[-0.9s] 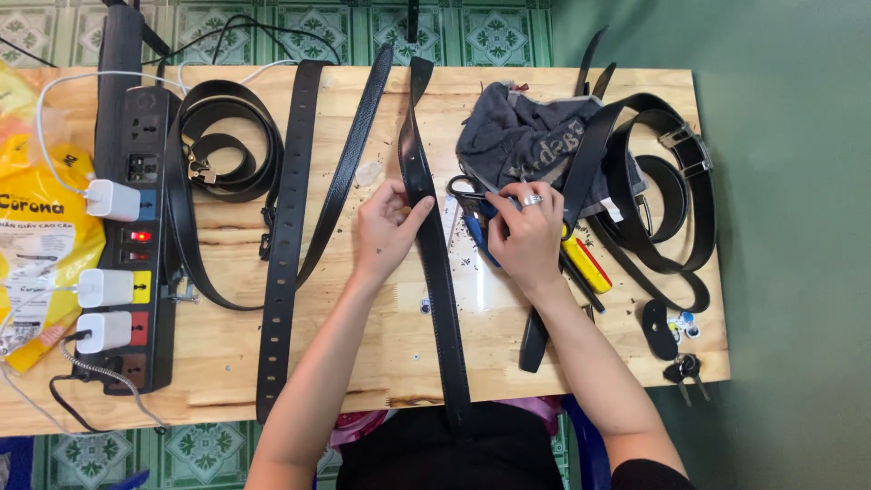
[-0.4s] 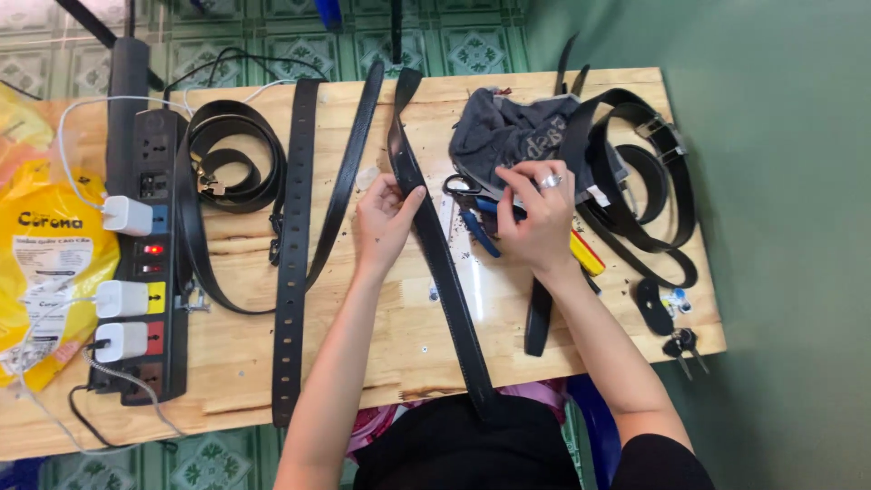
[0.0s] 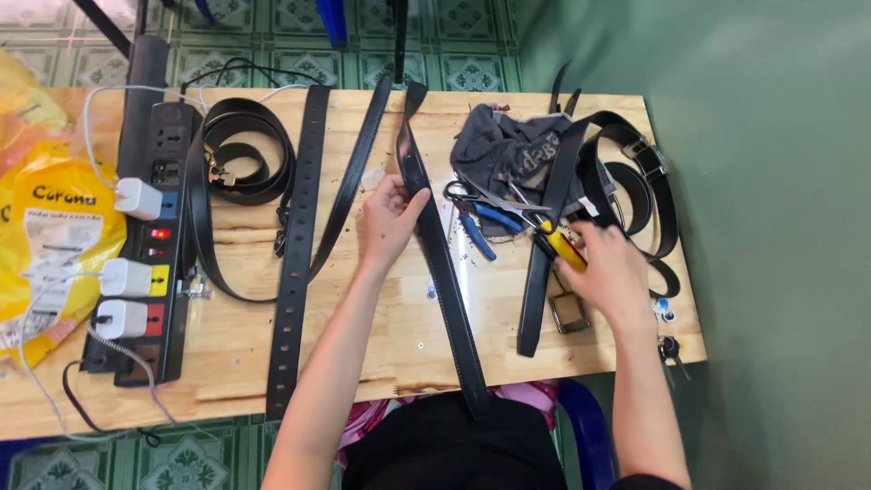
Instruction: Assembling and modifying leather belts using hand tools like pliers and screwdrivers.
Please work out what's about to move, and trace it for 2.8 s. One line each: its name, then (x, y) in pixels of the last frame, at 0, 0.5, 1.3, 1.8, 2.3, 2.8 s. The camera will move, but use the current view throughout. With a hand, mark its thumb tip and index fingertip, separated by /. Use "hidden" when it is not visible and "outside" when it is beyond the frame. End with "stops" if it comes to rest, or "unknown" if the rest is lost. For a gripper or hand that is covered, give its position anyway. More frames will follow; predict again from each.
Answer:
yellow and red screwdriver: (558, 242) (615, 230) (472, 248) (468, 249) (471, 243) (465, 238)
left hand: (427, 192)/(417, 186) (432, 199)/(423, 190) (428, 196)/(423, 174) (428, 199)/(425, 179) (427, 199)/(422, 185) (436, 211)/(433, 194)
right hand: (564, 263)/(575, 230) (642, 229)/(654, 221) (474, 275)/(476, 258) (465, 266)/(463, 262) (466, 259)/(466, 254) (459, 255)/(459, 244)

